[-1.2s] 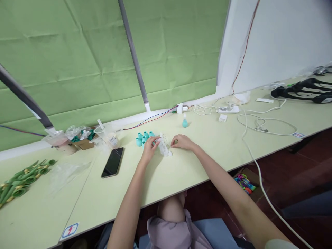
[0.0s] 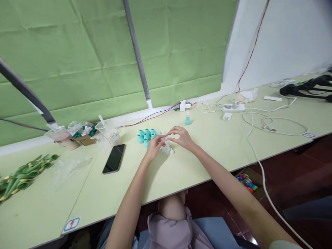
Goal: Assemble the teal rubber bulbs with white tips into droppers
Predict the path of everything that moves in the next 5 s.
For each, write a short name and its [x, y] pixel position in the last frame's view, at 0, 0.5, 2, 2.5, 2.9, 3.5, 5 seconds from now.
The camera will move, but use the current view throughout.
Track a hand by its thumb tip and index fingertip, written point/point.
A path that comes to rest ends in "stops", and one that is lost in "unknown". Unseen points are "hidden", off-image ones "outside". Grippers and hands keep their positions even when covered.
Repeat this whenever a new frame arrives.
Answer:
white dropper tip: [164, 139] [149, 133] [151, 140] [153, 142] stops
left hand: [166, 140]/[167, 137] [150, 134]/[149, 131] [153, 141]/[153, 136] [155, 143]/[156, 138] [156, 143]/[156, 138] [155, 142]/[157, 138] [154, 142]/[151, 137]
right hand: [168, 138]/[167, 136] [165, 144]/[164, 144] [156, 137]/[155, 137] [157, 140]/[156, 140] [156, 139]/[154, 137] [157, 140]/[155, 139] [154, 143]/[154, 142]

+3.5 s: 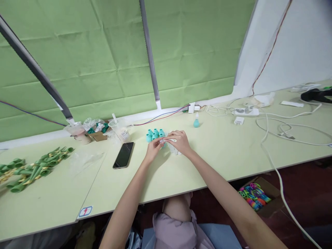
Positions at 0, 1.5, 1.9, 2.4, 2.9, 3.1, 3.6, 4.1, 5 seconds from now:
white dropper tip: [162, 141] [160, 143] [154, 138] [152, 138] hidden hidden hidden hidden hidden
small clear plastic cap: hidden [165, 141] [172, 134] [173, 131] [174, 132] [174, 133] [192, 129] [194, 131] [196, 136]
left hand: [164, 142]/[165, 138] [163, 141]/[160, 136] [155, 137]/[153, 136] [155, 138]/[156, 139] [156, 139]/[158, 141] stops
right hand: [166, 139]/[164, 139] [163, 142]/[162, 141] [173, 132]/[171, 132] [176, 130]/[172, 130] [176, 131]/[171, 129] [176, 130]/[171, 129] [189, 129]/[189, 125] [195, 137]/[194, 133] [181, 148]/[179, 146]

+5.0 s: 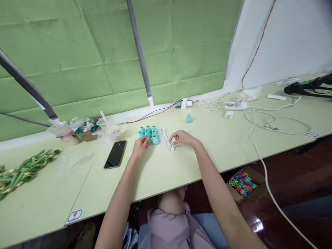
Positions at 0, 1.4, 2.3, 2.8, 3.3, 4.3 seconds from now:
left hand: [150, 138]/[151, 141] [150, 139]/[151, 142] [143, 136]/[145, 139] [145, 137]/[146, 139] stops
right hand: [174, 145]/[171, 143] [170, 152]/[167, 147] [174, 141]/[174, 140] [175, 138]/[174, 138] [172, 142]/[171, 141] [175, 150]/[172, 151]

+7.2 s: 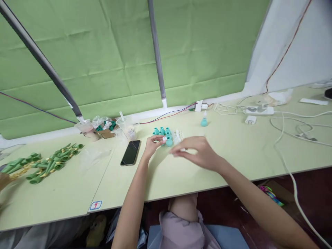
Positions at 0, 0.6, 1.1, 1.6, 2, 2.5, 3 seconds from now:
white dropper tip: [164, 139] [170, 139] [173, 140] [178, 145] [180, 144] [178, 141] [180, 145]
left hand: [166, 141]/[164, 137] [171, 141]/[170, 137] [171, 144]/[173, 138] [172, 149]/[179, 144] [176, 148]/[184, 144] [172, 143]/[178, 138] [175, 147]/[181, 142]
right hand: [177, 156]/[172, 156] [176, 135]/[173, 134] [174, 141]/[174, 139] [179, 146]/[178, 145] [181, 147]/[183, 146] [179, 141]/[178, 140] [181, 145]/[178, 142]

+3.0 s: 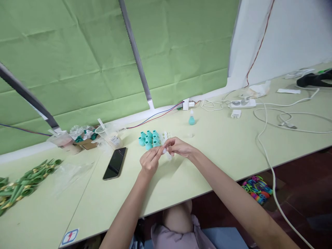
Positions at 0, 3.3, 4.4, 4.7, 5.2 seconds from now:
white dropper tip: [165, 151] [147, 140] [150, 146] [151, 145] [154, 144]
small clear plastic cap: [192, 136] [192, 136] [187, 133] [153, 137] [165, 131]
left hand: [160, 154]/[165, 148] [144, 144]/[147, 145] [150, 146]/[153, 148] [153, 146]/[148, 138] [153, 146]/[153, 142]
right hand: [165, 151]/[163, 148] [159, 165]/[142, 166] [183, 133]/[184, 133] [151, 140]/[151, 138] [162, 130]/[161, 127]

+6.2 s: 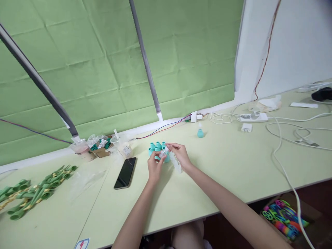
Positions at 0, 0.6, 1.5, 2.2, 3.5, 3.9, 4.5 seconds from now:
small clear plastic cap: [167, 149] [164, 151] [167, 156] [167, 155] [169, 155] [169, 157] [168, 158]
right hand: [168, 145]/[166, 144] [165, 152]/[165, 149] [167, 154]/[167, 157] [165, 155]/[166, 155] [171, 155]/[167, 155] [169, 157]/[167, 158] [167, 157]/[165, 157]

